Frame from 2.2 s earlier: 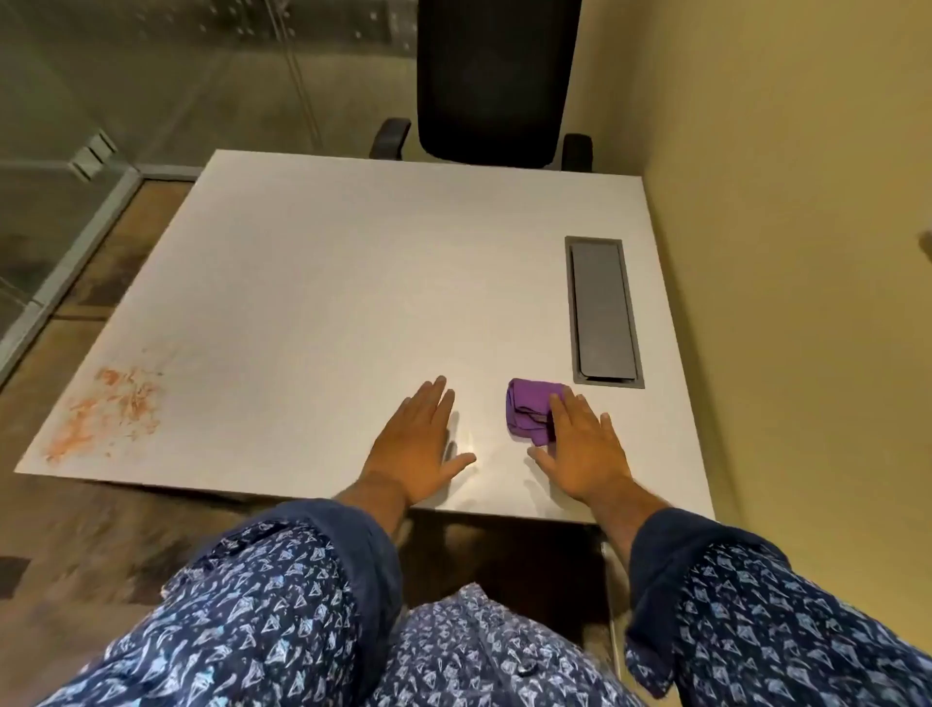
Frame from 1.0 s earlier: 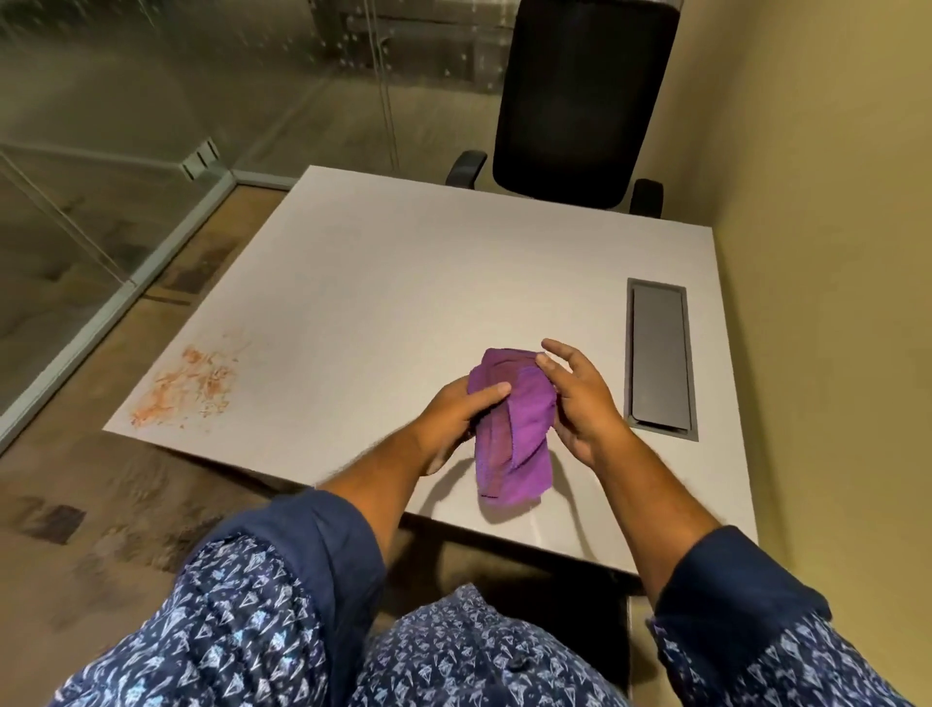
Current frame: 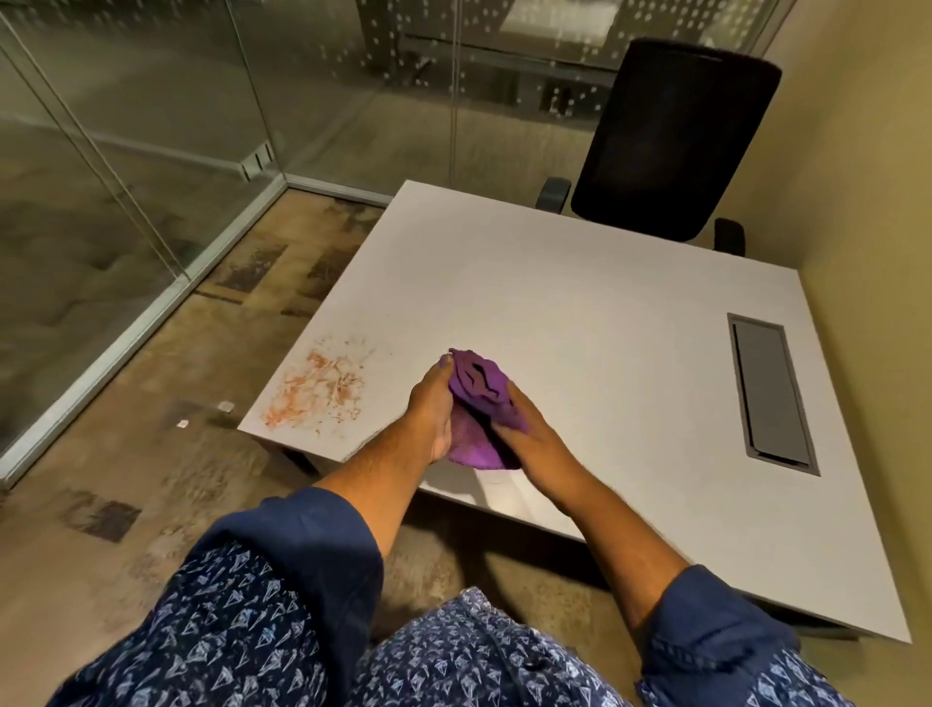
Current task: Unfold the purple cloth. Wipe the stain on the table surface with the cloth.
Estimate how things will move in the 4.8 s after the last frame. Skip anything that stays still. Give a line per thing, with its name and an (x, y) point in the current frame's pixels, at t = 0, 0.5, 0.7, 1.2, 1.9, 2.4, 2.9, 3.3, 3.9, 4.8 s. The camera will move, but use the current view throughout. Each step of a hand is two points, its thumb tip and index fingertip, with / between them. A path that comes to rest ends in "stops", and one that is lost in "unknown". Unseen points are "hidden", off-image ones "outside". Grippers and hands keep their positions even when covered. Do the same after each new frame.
purple cloth: (481, 410) (451, 396) (434, 389) (411, 360) (420, 348) (376, 386) (400, 395) (384, 434) (349, 408) (329, 385)
left hand: (453, 360)/(477, 371) (405, 405)/(385, 368) (388, 398)/(367, 361) (365, 370)/(360, 351) (310, 325)/(319, 311) (329, 315)/(344, 312) (360, 304)/(379, 287) (357, 301)/(380, 296) stops
right hand: (483, 428)/(483, 382) (479, 374)/(447, 368) (428, 396)/(428, 372) (413, 351)/(413, 348) (424, 345)/(419, 340) (396, 387)/(396, 381) (402, 412)/(407, 411) (366, 433)/(367, 438) (323, 401)/(353, 403) (313, 379)/(345, 371)

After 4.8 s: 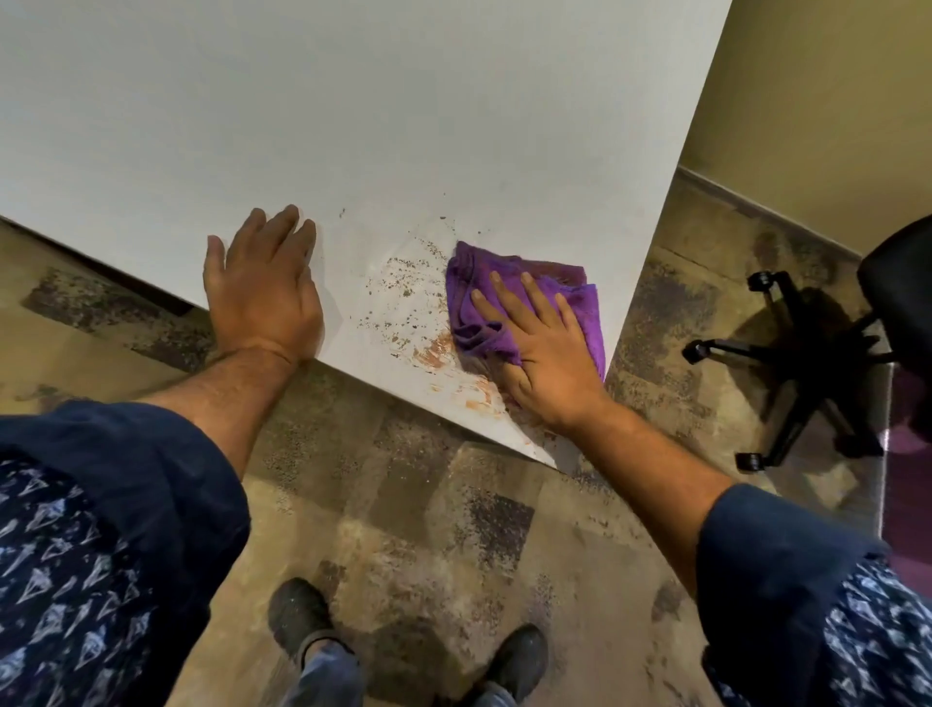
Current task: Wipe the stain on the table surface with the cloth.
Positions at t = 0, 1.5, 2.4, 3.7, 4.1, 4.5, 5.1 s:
purple cloth: (523, 311) (446, 358) (413, 311) (403, 353) (468, 199) (402, 298) (556, 400)
left hand: (294, 266)/(298, 224) (306, 283)/(316, 231) (304, 282)/(315, 223) (297, 287)/(306, 232) (299, 298)/(307, 238) (296, 298)/(298, 274) (364, 308)/(377, 266)
right hand: (494, 347)/(479, 293) (421, 407)/(403, 338) (374, 354)/(361, 287) (385, 383)/(357, 342) (419, 233)/(430, 183) (364, 368)/(340, 305) (505, 443)/(525, 373)

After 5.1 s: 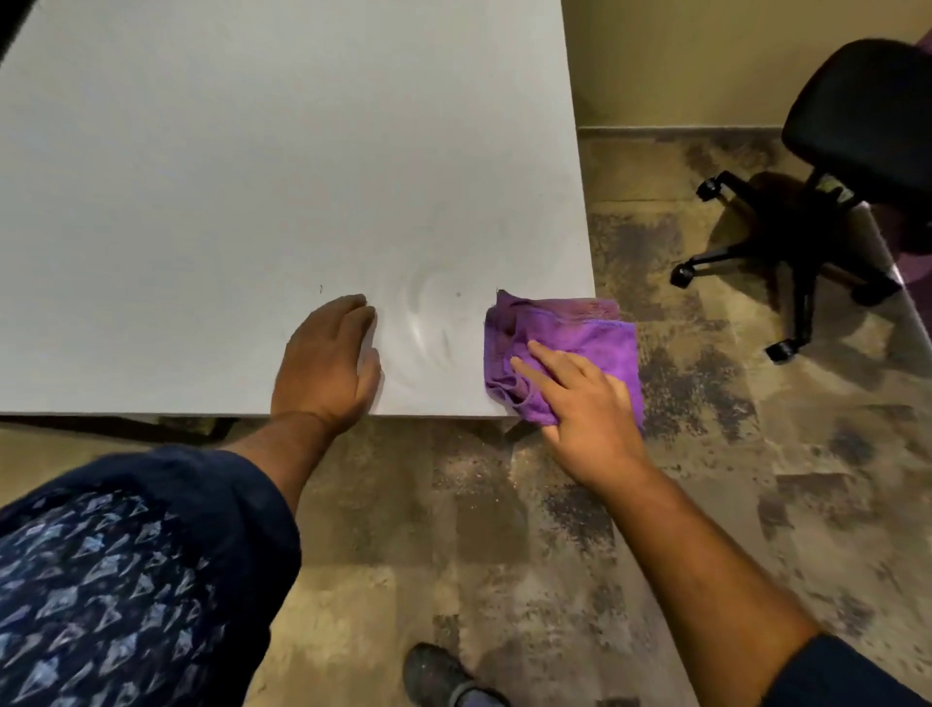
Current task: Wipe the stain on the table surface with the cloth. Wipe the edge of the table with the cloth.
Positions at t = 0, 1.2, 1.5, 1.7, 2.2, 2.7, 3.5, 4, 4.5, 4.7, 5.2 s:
purple cloth: (562, 360) (504, 404) (586, 507) (572, 548) (555, 532) (572, 455) (415, 435) (415, 508) (329, 455) (366, 514) (494, 467)
left hand: (370, 358)/(365, 319) (374, 351)/(384, 320) (451, 389)/(482, 368) (533, 398)/(567, 375) (549, 402)/(587, 392) (549, 395)/(587, 389) (515, 370)/(535, 383) (427, 383)/(468, 378) (434, 352)/(455, 314) (430, 335)/(438, 304) (431, 333)/(447, 287)
right hand: (537, 416)/(526, 350) (474, 430)/(489, 386) (610, 500)/(587, 484) (591, 543)/(594, 528) (574, 529)/(562, 509) (582, 454)/(578, 437) (389, 439)/(411, 429) (429, 511)/(442, 491) (324, 464)/(330, 459) (391, 524)/(383, 496) (558, 469)/(529, 431)

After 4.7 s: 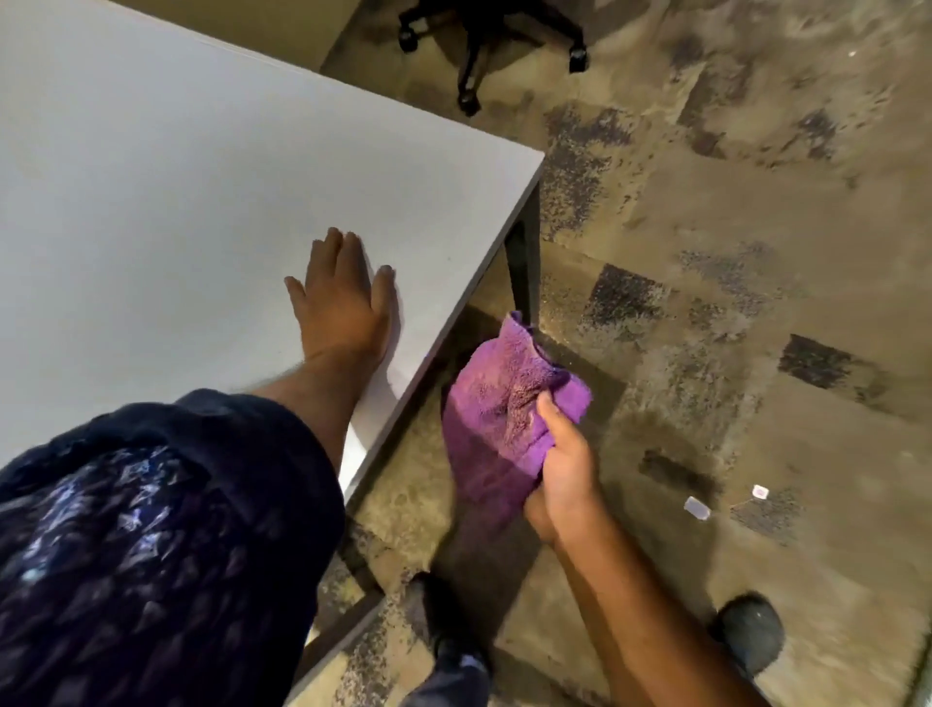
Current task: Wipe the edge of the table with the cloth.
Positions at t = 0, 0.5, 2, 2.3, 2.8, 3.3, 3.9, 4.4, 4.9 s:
purple cloth: (510, 415) (529, 259) (474, 89) (454, 110) (405, 88) (511, 108) (532, 118) (448, 123) (584, 141)
left hand: (379, 269)/(356, 253) (378, 267)/(344, 235) (403, 119)/(363, 109) (405, 116)/(364, 110) (403, 115)/(365, 108) (403, 113)/(368, 107) (466, 142)/(413, 136) (455, 156)/(410, 142) (456, 156)/(413, 145)
right hand: (531, 398)/(502, 391) (560, 199)/(514, 209) (476, 65)/(462, 90) (452, 78)/(433, 110) (409, 77)/(401, 108) (527, 124)/(520, 107) (532, 103)/(513, 126) (457, 123)/(453, 145) (565, 116)/(573, 129)

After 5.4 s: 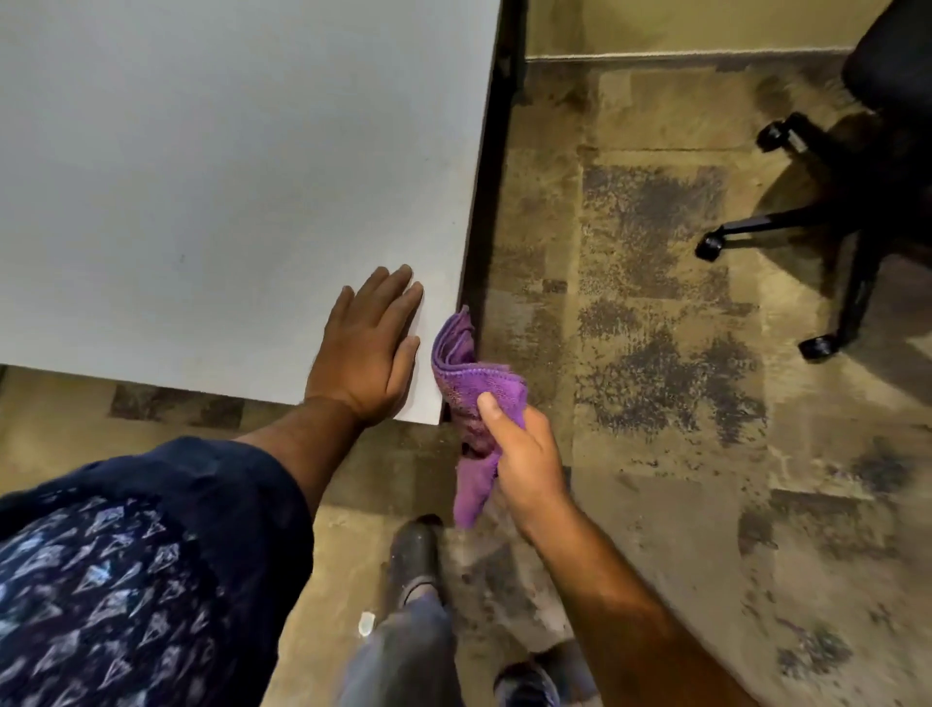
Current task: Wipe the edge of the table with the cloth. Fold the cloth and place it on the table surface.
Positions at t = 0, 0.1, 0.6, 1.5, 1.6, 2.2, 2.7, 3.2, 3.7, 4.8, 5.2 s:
purple cloth: (476, 408) (502, 422) (528, 282) (774, 43) (765, 16) outside outside outside outside outside outside
left hand: (411, 335)/(410, 284) (409, 333)/(409, 282) (425, 310)/(425, 284) (697, 96)/(643, 120) (704, 52)/(643, 92) outside outside outside outside outside outside
right hand: (485, 396)/(462, 407) (518, 386)/(494, 385) (539, 209)/(497, 232) outside outside outside outside outside outside outside outside

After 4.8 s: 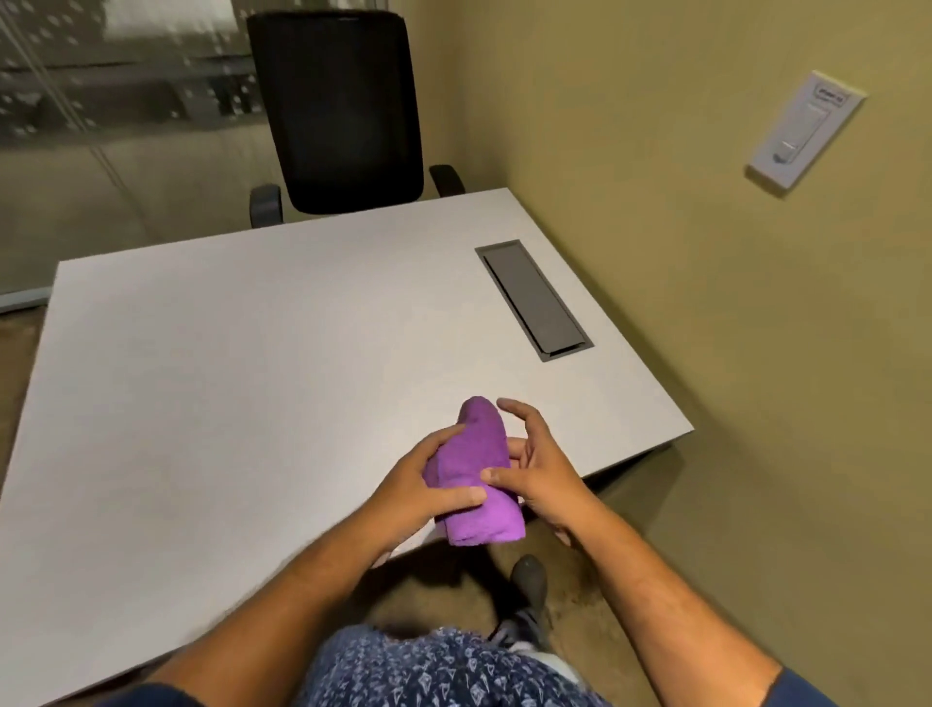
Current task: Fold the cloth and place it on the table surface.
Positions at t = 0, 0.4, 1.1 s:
purple cloth: (476, 474) (543, 411) (526, 376)
left hand: (487, 501)/(472, 438) (550, 421)/(529, 403) (524, 382)/(494, 352)
right hand: (479, 479)/(492, 416) (555, 405)/(554, 385) (534, 383)/(538, 358)

